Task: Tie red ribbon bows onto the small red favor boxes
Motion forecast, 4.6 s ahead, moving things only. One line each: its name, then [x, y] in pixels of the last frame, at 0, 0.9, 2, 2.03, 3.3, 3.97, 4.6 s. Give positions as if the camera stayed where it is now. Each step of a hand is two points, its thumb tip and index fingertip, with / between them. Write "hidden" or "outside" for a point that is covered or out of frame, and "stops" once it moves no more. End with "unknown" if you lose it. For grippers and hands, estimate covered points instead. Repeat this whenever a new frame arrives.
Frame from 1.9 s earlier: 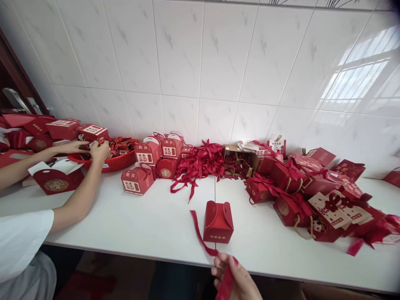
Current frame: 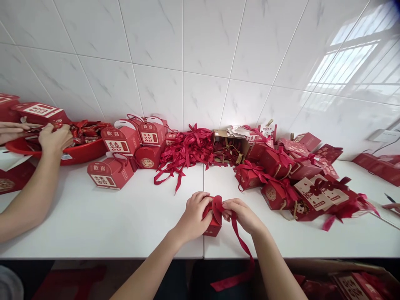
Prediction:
small red favor box: [212, 217] [207, 223] stops
red satin ribbon: [245, 248] [229, 247] [223, 242] [223, 241] [212, 213] stops
left hand: [211, 210]/[217, 205] [205, 196]/[207, 194] [190, 205]/[187, 203] [191, 206]/[187, 203] [192, 208]/[188, 214] [192, 203]/[183, 208] [192, 203]/[183, 209]
right hand: [224, 205]/[232, 216] [215, 195]/[212, 199] [204, 203]/[210, 212] [203, 203]/[209, 212] [226, 219]/[225, 214] [225, 211]/[224, 208] [231, 216]/[223, 216]

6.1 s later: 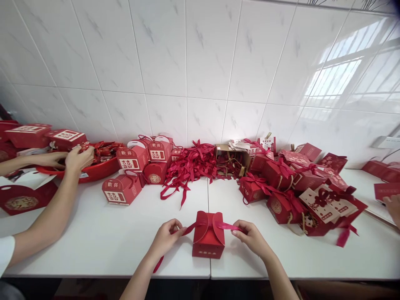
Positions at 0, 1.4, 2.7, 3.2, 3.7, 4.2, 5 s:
red satin ribbon: [211, 224] [207, 223] [212, 222] [212, 224] [216, 221] [210, 213] [220, 220]
left hand: [187, 227]/[180, 233] [190, 234]/[192, 232] [191, 186]/[192, 184] [203, 176]/[203, 176] [215, 185]/[209, 199] [207, 192]/[204, 201] [196, 208]/[197, 196]
right hand: [231, 229]/[236, 236] [226, 240]/[221, 233] [242, 191]/[239, 189] [230, 180]/[228, 178] [218, 189]/[214, 186] [221, 197]/[210, 199] [239, 203]/[234, 199]

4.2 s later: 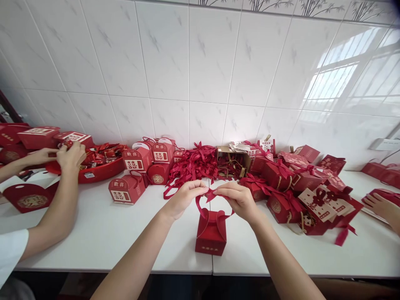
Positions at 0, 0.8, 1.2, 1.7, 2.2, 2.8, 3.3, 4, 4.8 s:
red satin ribbon: [212, 208] [222, 215] [217, 205] [217, 198] [212, 223] [213, 223] [213, 225] [217, 228] [221, 230]
left hand: [209, 188]/[207, 197] [199, 204]/[200, 194] [211, 194]/[216, 201] [208, 210]/[209, 198] [168, 233]/[165, 240] [207, 218]/[200, 223] [201, 218]/[188, 228] [213, 244]/[209, 216] [218, 252]/[216, 216]
right hand: [223, 193]/[212, 195] [240, 200]/[235, 196] [232, 201]/[221, 201] [237, 202]/[232, 198] [268, 231]/[269, 226] [223, 225]/[232, 238] [229, 226]/[242, 233] [235, 220]/[235, 227] [239, 217]/[235, 212]

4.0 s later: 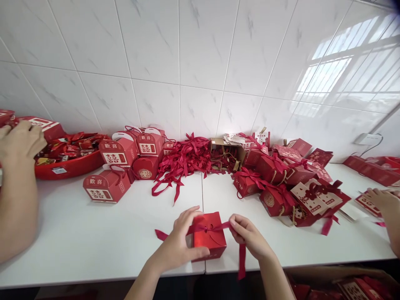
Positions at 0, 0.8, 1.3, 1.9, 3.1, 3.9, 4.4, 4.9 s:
small red favor box: [209, 237] [211, 237] [215, 238] [212, 241] [209, 244] [208, 248] [208, 248] [209, 238]
red satin ribbon: [211, 228] [215, 230] [219, 221] [212, 224] [217, 215] [211, 222] [213, 222] [212, 216]
left hand: [206, 248]/[202, 216] [212, 256]/[209, 215] [212, 221]/[215, 208] [205, 224]/[206, 214] [213, 196]/[221, 200] [207, 230]/[207, 231] [206, 229]/[211, 226] [207, 217]/[208, 217]
right hand: [230, 219]/[229, 227] [234, 217]/[230, 210] [238, 224]/[237, 211] [218, 222]/[212, 226] [211, 228]/[212, 241] [214, 227]/[210, 226] [214, 232]/[209, 234] [214, 218]/[209, 220]

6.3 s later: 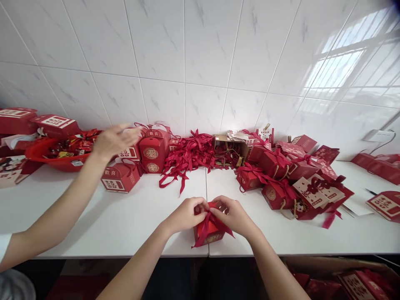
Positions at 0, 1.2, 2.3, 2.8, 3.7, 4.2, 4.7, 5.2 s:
left hand: [207, 213]/[210, 214] [205, 214]/[206, 213] [211, 212]/[210, 213] [213, 214]/[198, 212] [214, 213]/[204, 217] [213, 215]/[203, 214] [211, 207]/[203, 215] [211, 202]/[201, 211]
right hand: [213, 210]/[210, 207] [220, 215]/[205, 220] [219, 214]/[212, 223] [221, 210]/[226, 212] [226, 209]/[231, 211] [227, 210]/[229, 211] [210, 216]/[209, 217] [212, 217]/[213, 221]

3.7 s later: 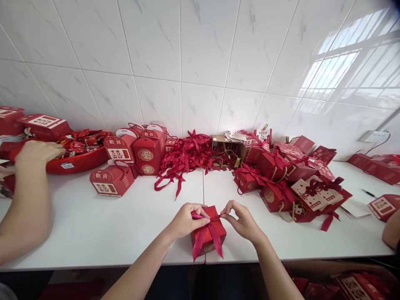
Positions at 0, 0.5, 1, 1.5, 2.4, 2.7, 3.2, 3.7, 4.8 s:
small red favor box: [208, 232] [209, 232] [207, 234] [208, 235] [209, 235] [207, 235] [225, 252] hidden [298, 142]
red satin ribbon: [209, 223] [209, 224] [206, 228] [205, 226] [209, 227] [206, 226] [225, 228] hidden hidden
left hand: [211, 219]/[201, 223] [210, 221]/[199, 220] [208, 213]/[199, 221] [207, 207]/[197, 216] [179, 216]/[179, 214] [180, 218]/[180, 217] [178, 218]/[177, 214] [180, 218]/[179, 217] [182, 198]/[184, 201]
right hand: [223, 214]/[228, 216] [225, 215]/[227, 216] [207, 222]/[205, 223] [209, 223]/[209, 226] [219, 217]/[216, 216] [212, 225]/[209, 226] [233, 219]/[234, 225] unknown

